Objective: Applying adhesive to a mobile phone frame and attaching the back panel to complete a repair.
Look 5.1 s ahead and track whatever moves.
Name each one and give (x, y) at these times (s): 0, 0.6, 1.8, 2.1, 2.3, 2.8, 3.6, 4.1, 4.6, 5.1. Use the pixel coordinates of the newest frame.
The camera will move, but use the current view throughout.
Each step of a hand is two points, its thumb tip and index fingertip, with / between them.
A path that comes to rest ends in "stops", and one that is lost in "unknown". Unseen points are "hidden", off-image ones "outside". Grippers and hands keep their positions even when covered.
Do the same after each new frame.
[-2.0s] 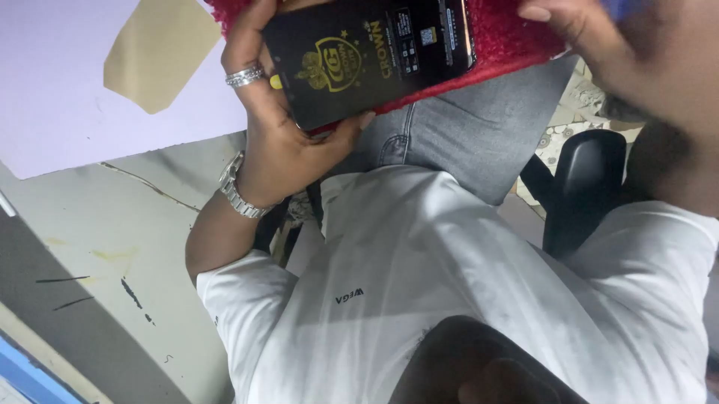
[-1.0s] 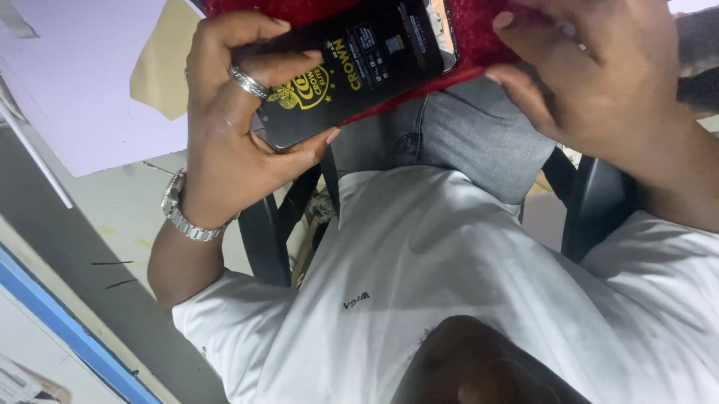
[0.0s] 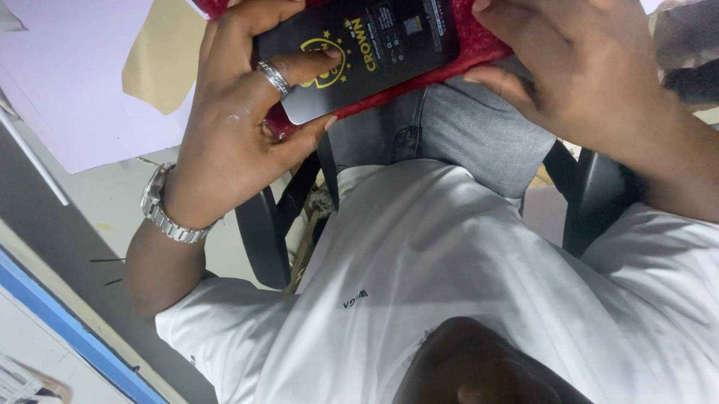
black smartphone with open back: (357, 54) (358, 51) (361, 53) (364, 52) (365, 53) (370, 54) (375, 51) (372, 50) (373, 57) (398, 46)
left hand: (337, 109)/(331, 56) (334, 108)/(336, 69) (338, 109)/(337, 67) (344, 114)/(330, 55) (346, 118)/(324, 38) (347, 115)/(309, 19) (348, 119)/(304, 18) (347, 118)/(300, 16) (347, 126)/(303, 26) (337, 144)/(307, 104)
right hand: (462, 75)/(489, 7) (457, 76)/(461, 26) unknown

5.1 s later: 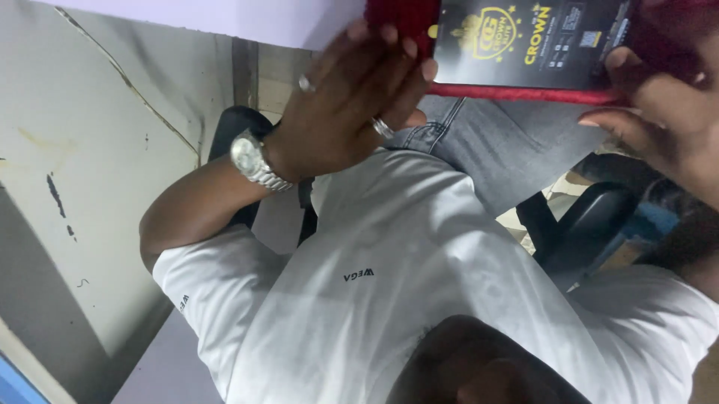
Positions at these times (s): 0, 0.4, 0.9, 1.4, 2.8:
black smartphone with open back: (530, 40) (558, 37) (541, 32) stops
left hand: (428, 120)/(425, 61) (419, 115)/(446, 114) (444, 74)/(440, 66) (452, 73)/(445, 58) (490, 42)/(481, 43)
right hand: (590, 122)/(615, 55) (616, 121)/(635, 51) (600, 120)/(625, 51) (586, 111)/(618, 51) (595, 122)/(659, 42)

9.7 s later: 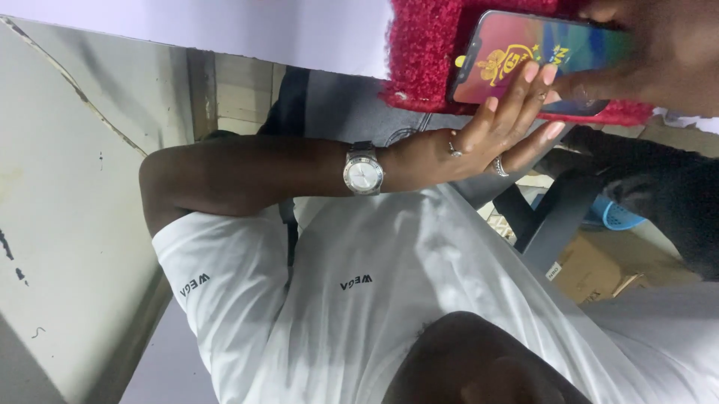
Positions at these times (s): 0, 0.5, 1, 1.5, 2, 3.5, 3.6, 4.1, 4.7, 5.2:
black smartphone with open back: (545, 63) (576, 95) (584, 119) (566, 121) (562, 127) (549, 115) (549, 114) (546, 116) (542, 119) (552, 126)
left hand: (534, 117)/(563, 123) (534, 132)/(549, 135) (594, 133)/(619, 72) (589, 126)/(604, 64) (583, 125)/(596, 73) (531, 111)/(550, 39) (530, 116)/(548, 44) (529, 116)/(551, 49) (557, 119)/(580, 65) (561, 123)/(592, 78)
right hand: (552, 97)/(573, 46) (551, 121)/(584, 87) (543, 144)/(578, 113) (526, 151)/(552, 110) (526, 159)/(550, 122) (553, 144)/(556, 113) (552, 147)/(555, 113) (545, 148)/(549, 113) (541, 146)/(545, 125) (548, 148)/(561, 122)

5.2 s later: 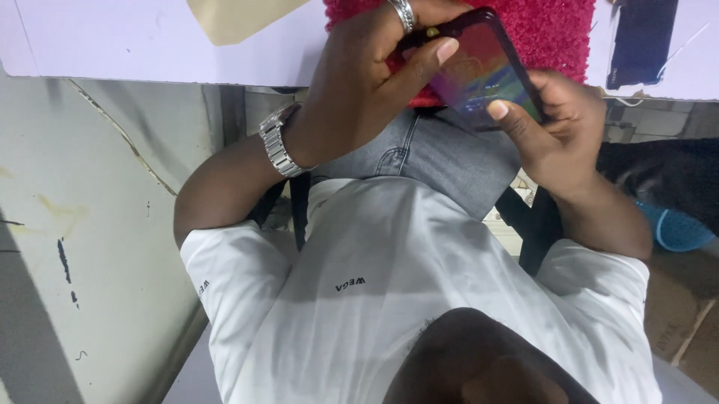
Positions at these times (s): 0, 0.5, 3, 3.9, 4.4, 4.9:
black smartphone with open back: (474, 70) (485, 25) (475, 40) stops
left hand: (449, 43)/(466, 6) (434, 81)/(448, 44) (508, 81)/(501, 44) (515, 85)/(502, 52) (508, 74)/(502, 46) (513, 79)/(502, 43)
right hand: (493, 103)/(500, 80) (491, 36)/(492, 22) outside outside unknown

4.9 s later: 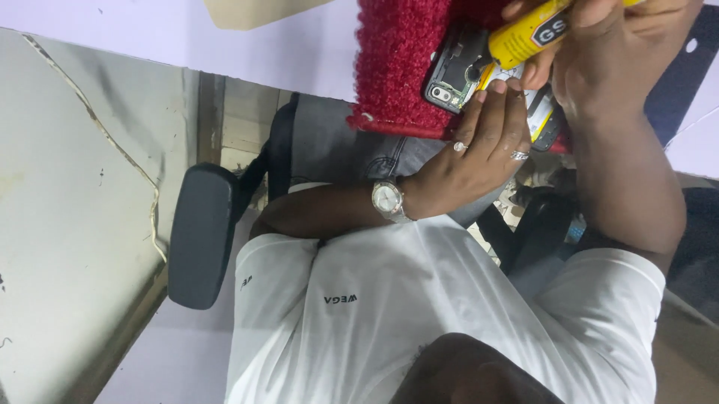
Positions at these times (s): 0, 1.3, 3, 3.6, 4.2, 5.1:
yellow T-7000 glue tube: (544, 28) (502, 42) hidden (507, 28) (509, 22) (513, 14)
left hand: (524, 138)/(520, 98) (529, 142)/(520, 109) (535, 143)/(523, 105) (536, 145)/(521, 110) stops
right hand: (589, 7)/(539, 1) (527, 4)/(502, 11) unknown

